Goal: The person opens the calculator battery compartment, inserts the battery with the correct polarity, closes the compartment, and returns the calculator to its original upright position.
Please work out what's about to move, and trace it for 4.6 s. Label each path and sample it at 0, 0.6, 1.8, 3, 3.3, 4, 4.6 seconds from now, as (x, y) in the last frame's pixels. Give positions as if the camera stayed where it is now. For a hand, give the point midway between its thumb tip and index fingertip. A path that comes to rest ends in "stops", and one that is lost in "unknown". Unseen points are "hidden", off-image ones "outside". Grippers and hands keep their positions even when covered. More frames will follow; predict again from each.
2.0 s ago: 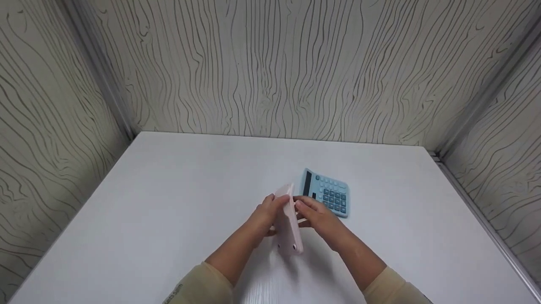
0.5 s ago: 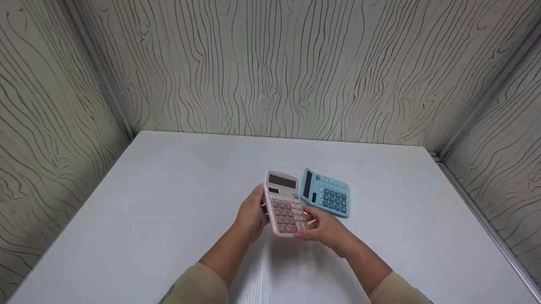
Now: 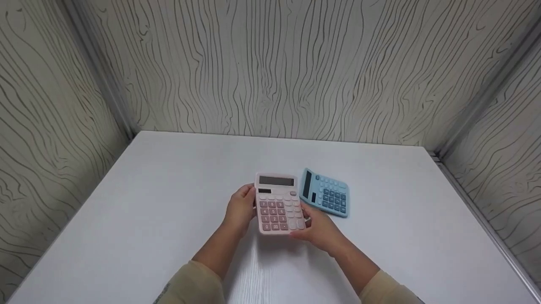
pink calculator: (279, 204) (265, 205) (251, 206) stops
left hand: (263, 192) (248, 198) (236, 202) (256, 184) (274, 186) (304, 193) (310, 202)
right hand: (298, 222) (286, 219) (271, 221) (298, 197) (326, 190) (356, 204) (358, 209)

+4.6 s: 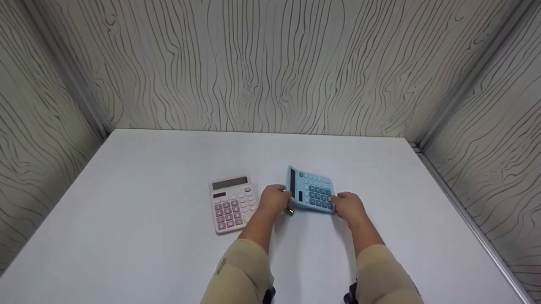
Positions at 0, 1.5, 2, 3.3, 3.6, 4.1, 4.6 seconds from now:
blue calculator: (310, 190) (319, 201) (304, 205) (285, 211) (285, 210) (282, 204) (281, 200)
left hand: (294, 198) (301, 192) (288, 193) (276, 192) (274, 193) (274, 191) (273, 185)
right hand: (342, 203) (350, 200) (327, 205) (311, 205) (310, 205) (287, 213) (288, 210)

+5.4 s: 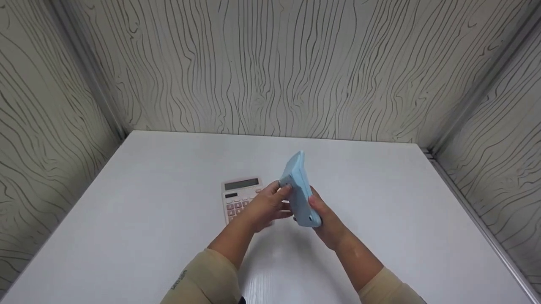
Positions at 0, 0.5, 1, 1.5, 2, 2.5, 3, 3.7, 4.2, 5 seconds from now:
blue calculator: (300, 191) (299, 193) (302, 202) (296, 214) (295, 245) (298, 258) stops
blue battery cover: (289, 178) (289, 182) (297, 188) (297, 198) (294, 226) (296, 239) (293, 239) (291, 238) (289, 239) (289, 234)
left hand: (299, 190) (295, 192) (292, 198) (285, 211) (283, 241) (283, 257) stops
right hand: (311, 194) (311, 195) (316, 191) (316, 204) (313, 233) (315, 247) (314, 249) (298, 247) stops

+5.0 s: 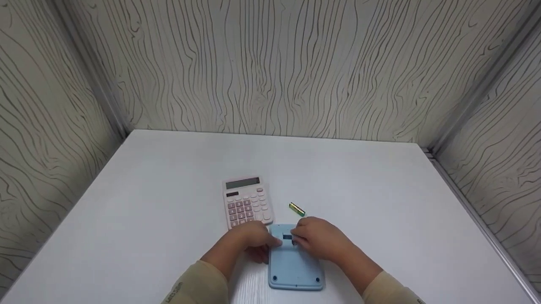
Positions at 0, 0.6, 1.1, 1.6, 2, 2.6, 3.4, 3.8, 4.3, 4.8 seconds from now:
blue battery cover: (290, 232) (289, 229) (313, 219) (321, 219) (321, 222) (320, 224) (326, 225) stops
right hand: (299, 246) (301, 242) (321, 228) (332, 230) (332, 232) (328, 235) (303, 214) (300, 217) stops

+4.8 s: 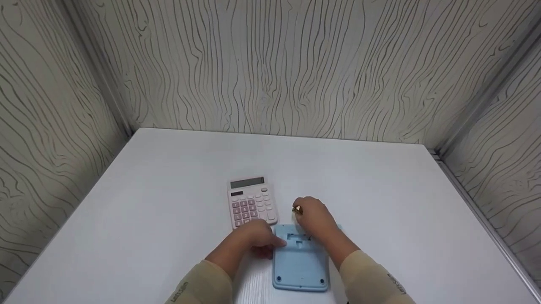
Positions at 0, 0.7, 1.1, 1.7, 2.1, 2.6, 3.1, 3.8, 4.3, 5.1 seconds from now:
green and gold battery: (297, 212) (297, 221) (296, 226) (292, 235) (291, 237) (291, 237) (293, 236) (293, 236) (294, 236) (298, 236)
right hand: (302, 220) (299, 224) (298, 231) (295, 242) (294, 245) (296, 246) (296, 243) (297, 244) (296, 243) (332, 228)

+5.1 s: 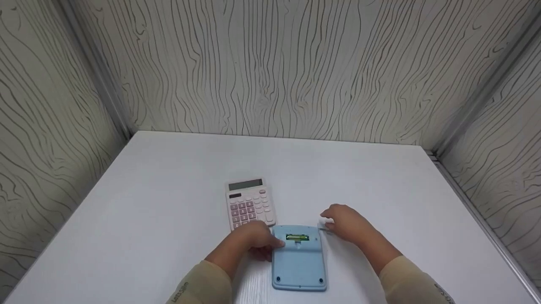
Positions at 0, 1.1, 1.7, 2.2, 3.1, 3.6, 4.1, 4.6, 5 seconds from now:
blue battery cover: (325, 226) (320, 223) (305, 222) (296, 229) (292, 233) (292, 236) (292, 238) (292, 238) (297, 238)
right hand: (330, 229) (331, 232) (317, 234) (307, 240) (303, 247) (302, 251) (303, 249) (303, 249) (310, 245)

